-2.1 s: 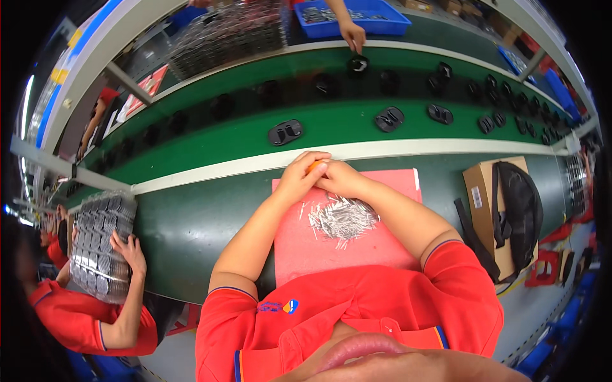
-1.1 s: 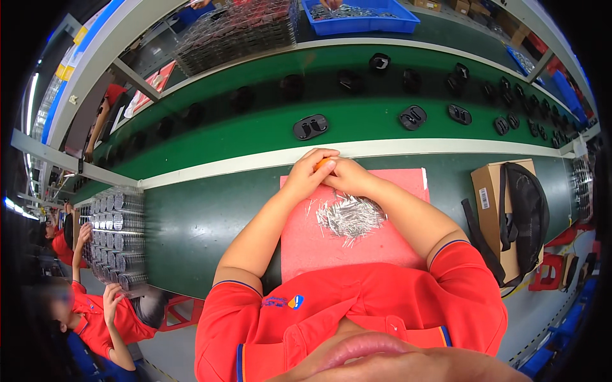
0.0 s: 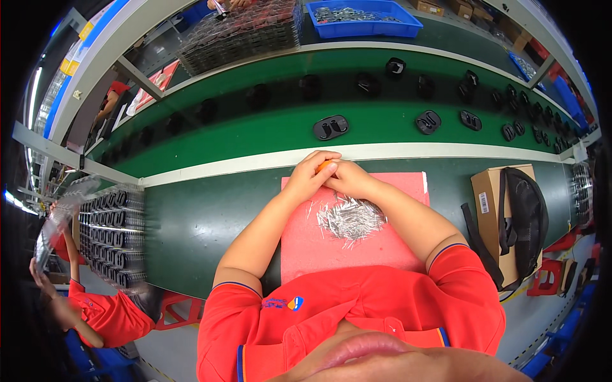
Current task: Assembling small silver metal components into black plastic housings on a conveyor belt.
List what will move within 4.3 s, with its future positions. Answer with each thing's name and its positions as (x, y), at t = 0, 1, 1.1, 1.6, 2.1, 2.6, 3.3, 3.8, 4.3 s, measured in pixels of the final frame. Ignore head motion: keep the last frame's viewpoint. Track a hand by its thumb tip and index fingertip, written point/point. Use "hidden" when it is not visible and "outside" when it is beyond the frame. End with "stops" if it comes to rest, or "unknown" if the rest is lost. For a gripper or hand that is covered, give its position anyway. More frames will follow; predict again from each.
right hand: (323, 180)/(318, 174) (310, 178)/(306, 172) (308, 178)/(304, 172) (303, 178)/(298, 173) (296, 178)/(291, 172) (291, 178)/(290, 173) (283, 177)/(280, 172) (279, 177)/(278, 172) (274, 177)/(272, 171)

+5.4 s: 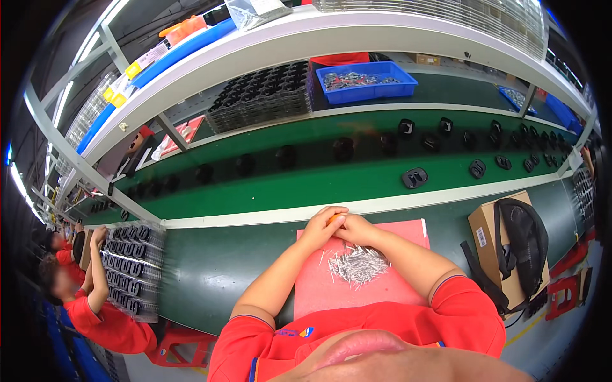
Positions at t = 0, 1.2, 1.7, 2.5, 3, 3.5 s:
right hand: (333, 231)/(329, 226) (341, 236)/(337, 230) (343, 237)/(339, 231) stops

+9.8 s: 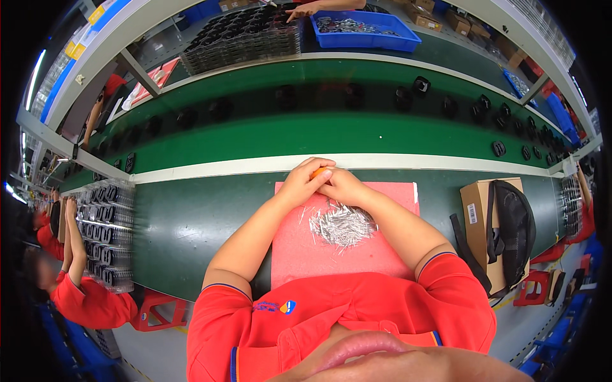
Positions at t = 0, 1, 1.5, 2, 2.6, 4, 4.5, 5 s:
left hand: (329, 172)/(332, 163) (328, 172)/(332, 164) (328, 173)/(332, 164) (328, 173)/(332, 164) (328, 172)/(331, 164) (304, 149)/(316, 149) (309, 155)/(319, 153) unknown
right hand: (316, 187)/(313, 180) (316, 187)/(313, 180) (317, 186)/(313, 180) (316, 188)/(312, 180) (316, 186)/(312, 180) (326, 192)/(322, 185) (331, 214)/(323, 206) (328, 222)/(321, 208)

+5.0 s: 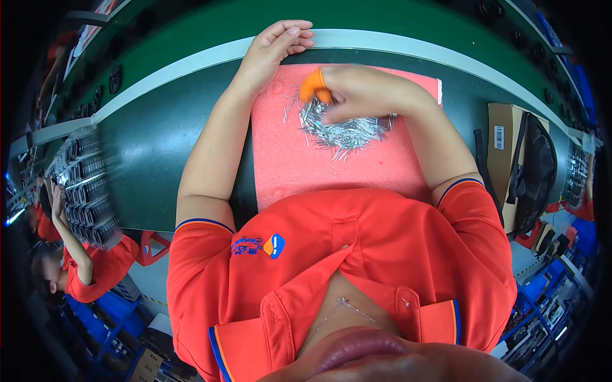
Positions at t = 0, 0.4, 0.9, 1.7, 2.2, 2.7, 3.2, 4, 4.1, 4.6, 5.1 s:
black oval plastic housing: (116, 78) (116, 78) (116, 78) (116, 78) (116, 78) (116, 78) (116, 78) (149, 51) (151, 49) outside (320, 42)
pile of silver metal pins: (344, 124) (340, 118) (338, 125) (340, 111) (342, 111) (339, 119) stops
right hand: (326, 115)/(316, 97) (321, 150)/(319, 140) (296, 110)/(283, 102) (339, 179)/(346, 162) (340, 162)/(349, 160) (324, 80)/(330, 74) (323, 66)/(326, 66) (328, 32)/(323, 16) (327, 32)/(318, 17) (358, 7)/outside (354, 8)/(349, 3)

